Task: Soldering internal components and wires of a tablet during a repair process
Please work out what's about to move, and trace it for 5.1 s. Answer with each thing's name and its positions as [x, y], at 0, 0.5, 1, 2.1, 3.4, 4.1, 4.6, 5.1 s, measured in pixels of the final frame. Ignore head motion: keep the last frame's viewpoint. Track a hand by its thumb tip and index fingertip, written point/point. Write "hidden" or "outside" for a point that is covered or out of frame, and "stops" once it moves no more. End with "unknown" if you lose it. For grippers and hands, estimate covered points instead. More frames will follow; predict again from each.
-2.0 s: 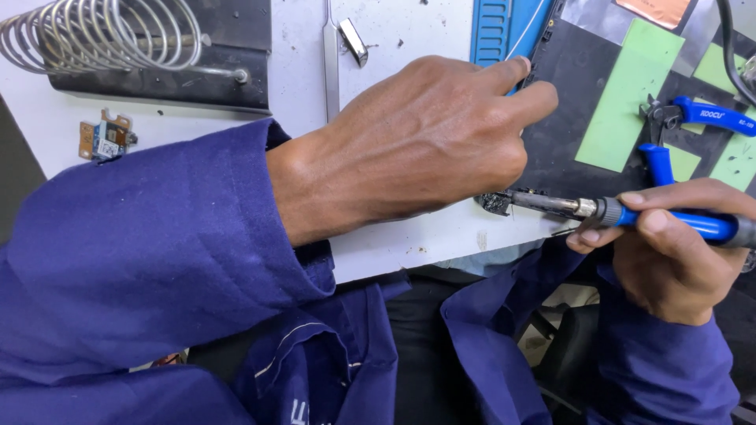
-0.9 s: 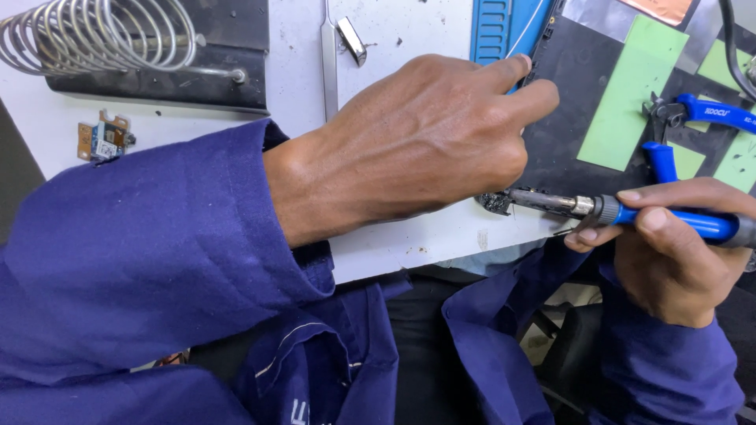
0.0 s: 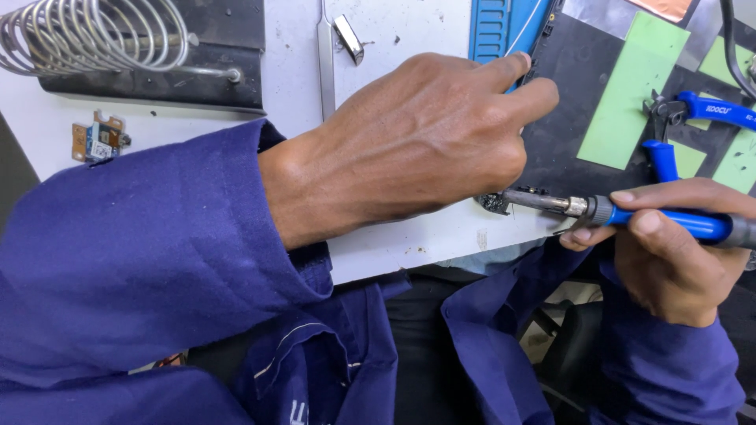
blue soldering iron: [657, 218] [656, 237] [656, 231] [648, 231] [653, 228] [649, 230] stops
right hand: [634, 213]/[618, 198] [619, 242]/[618, 217] [627, 233]/[621, 210] [614, 235]/[611, 214] [622, 231]/[633, 216] [616, 237]/[629, 221] [630, 244]/[643, 233] [621, 241]/[625, 230]

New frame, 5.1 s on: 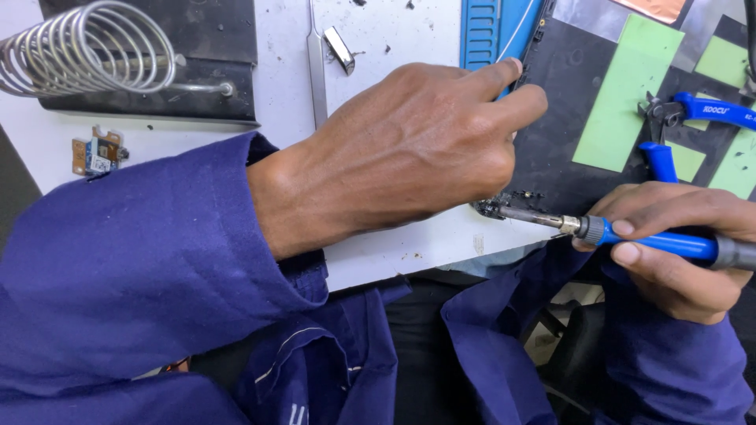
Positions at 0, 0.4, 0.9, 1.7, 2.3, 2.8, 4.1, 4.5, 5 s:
blue soldering iron: [645, 238] [643, 237] [719, 262] [670, 333] [633, 326] [629, 326] [628, 271] [631, 265] [611, 259]
left hand: [466, 104]/[437, 172] [464, 104]/[436, 172] [507, 123]/[497, 147] [600, 307]/[620, 290] [579, 318]/[600, 291] [592, 310]/[603, 297] [593, 269]/[632, 250] [642, 294]/[624, 231] [607, 265]/[615, 236]
right hand: [618, 245]/[622, 233] [612, 247]/[622, 232] [687, 266]/[693, 244] [610, 311]/[612, 288] [587, 297]/[590, 279] [572, 300]/[573, 281] outside outside outside

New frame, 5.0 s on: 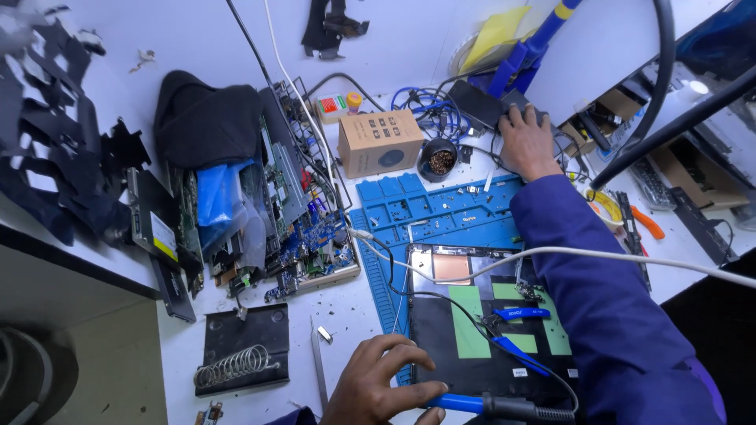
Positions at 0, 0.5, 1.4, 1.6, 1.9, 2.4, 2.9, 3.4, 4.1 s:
blue soldering iron: [449, 401] [455, 414] [525, 379] [513, 382] [505, 388] [498, 389] [496, 391] [507, 385] [492, 374]
left hand: [445, 404]/[448, 389] outside/[451, 406] [409, 358]/[416, 348] [401, 397]/[411, 363] [400, 401]/[404, 368] [399, 389]/[403, 371] [398, 385]/[400, 373] [399, 390]/[397, 375] [393, 364]/[379, 382]
right hand: [508, 138]/[501, 118] [543, 349]/[537, 341] [502, 394]/[502, 374] [492, 394]/[482, 369] [486, 401]/[472, 381] [477, 401]/[466, 385] [478, 401]/[469, 392] [494, 389]/[485, 376] [481, 372]/[475, 370]

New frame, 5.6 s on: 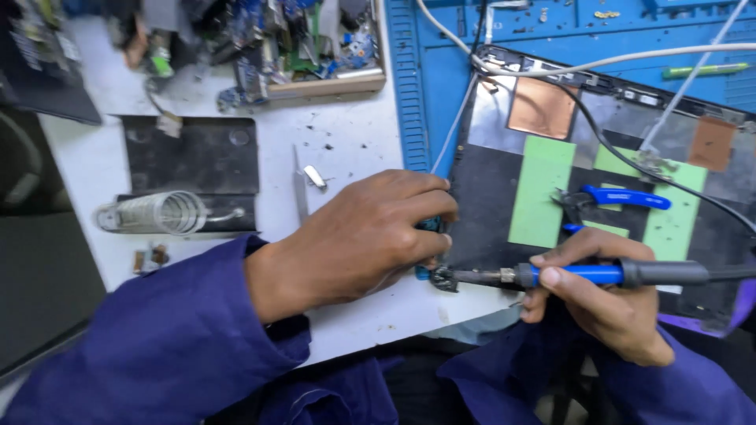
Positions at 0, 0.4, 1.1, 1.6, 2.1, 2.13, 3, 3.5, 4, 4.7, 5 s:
left hand: [445, 250]/[435, 246] [435, 259]/[433, 247] [430, 257]/[422, 252] [431, 259]/[421, 253] [434, 256]/[420, 255] [434, 256]/[420, 255] [433, 243]/[409, 255] [436, 247]/[412, 254] [435, 254]/[417, 254] [430, 261]/[422, 251] [429, 259]/[423, 250]
right hand: [541, 272]/[545, 273] [539, 275]/[540, 278] [541, 273]/[539, 273] [548, 264]/[544, 260] [549, 266]/[547, 266] [548, 266]/[546, 265] [546, 274]/[542, 263] [550, 287]/[544, 268] [549, 274]/[543, 265] stops

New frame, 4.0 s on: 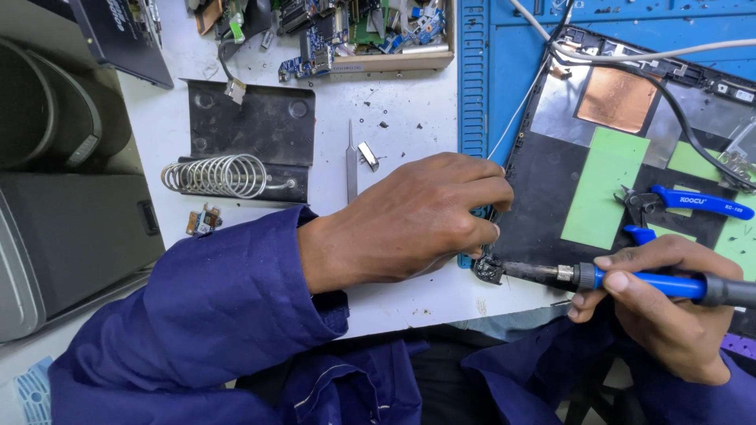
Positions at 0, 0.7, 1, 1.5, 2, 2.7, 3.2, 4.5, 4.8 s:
blue soldering iron: [644, 282] [642, 284] [644, 286] [643, 288] [641, 288] [637, 293] [632, 292] [626, 286] [622, 288]
left hand: [485, 244]/[467, 242] [479, 250]/[472, 239] [478, 248]/[473, 239] [482, 244]/[477, 236] [486, 238]/[476, 235] [485, 239]/[474, 236] [485, 233]/[474, 236] [475, 227]/[450, 240] [471, 219]/[441, 242]
right hand: [607, 276]/[601, 266] [609, 280]/[605, 269] [610, 278]/[606, 271] [608, 281]/[602, 271] [608, 281]/[598, 269] [603, 285]/[590, 273] stops

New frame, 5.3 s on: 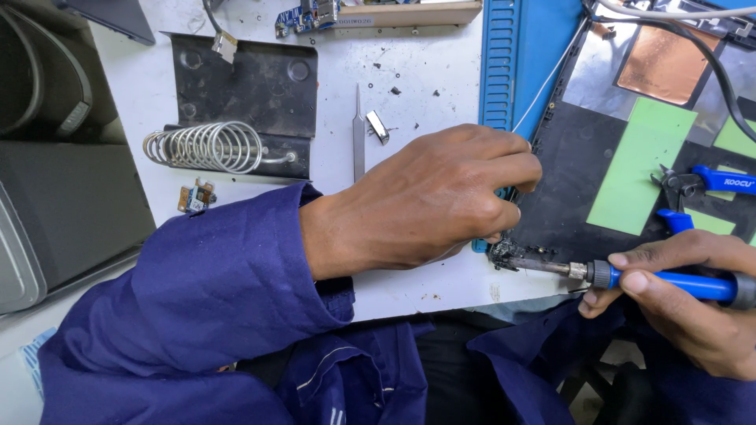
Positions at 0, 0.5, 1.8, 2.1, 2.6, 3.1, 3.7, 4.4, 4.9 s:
blue soldering iron: [657, 281] [658, 283] [617, 324] [618, 356] [704, 350] [698, 382] [667, 349] [719, 376] [694, 375]
black pot of brass wool tip cleaner: hidden hidden hidden hidden hidden hidden outside hidden [486, 389]
left hand: [497, 198]/[464, 223] [503, 197]/[464, 225] [500, 201]/[466, 225] [498, 199]/[467, 224] [487, 192]/[509, 216] outside/[689, 282] outside unknown
right hand: [628, 274]/[615, 262] [629, 276]/[612, 264] [568, 323]/[564, 299] [565, 354]/[562, 333] [649, 344]/[647, 311] [634, 382]/[630, 373] [606, 354]/[594, 332] [654, 376]/[642, 360] [660, 375]/[642, 342]

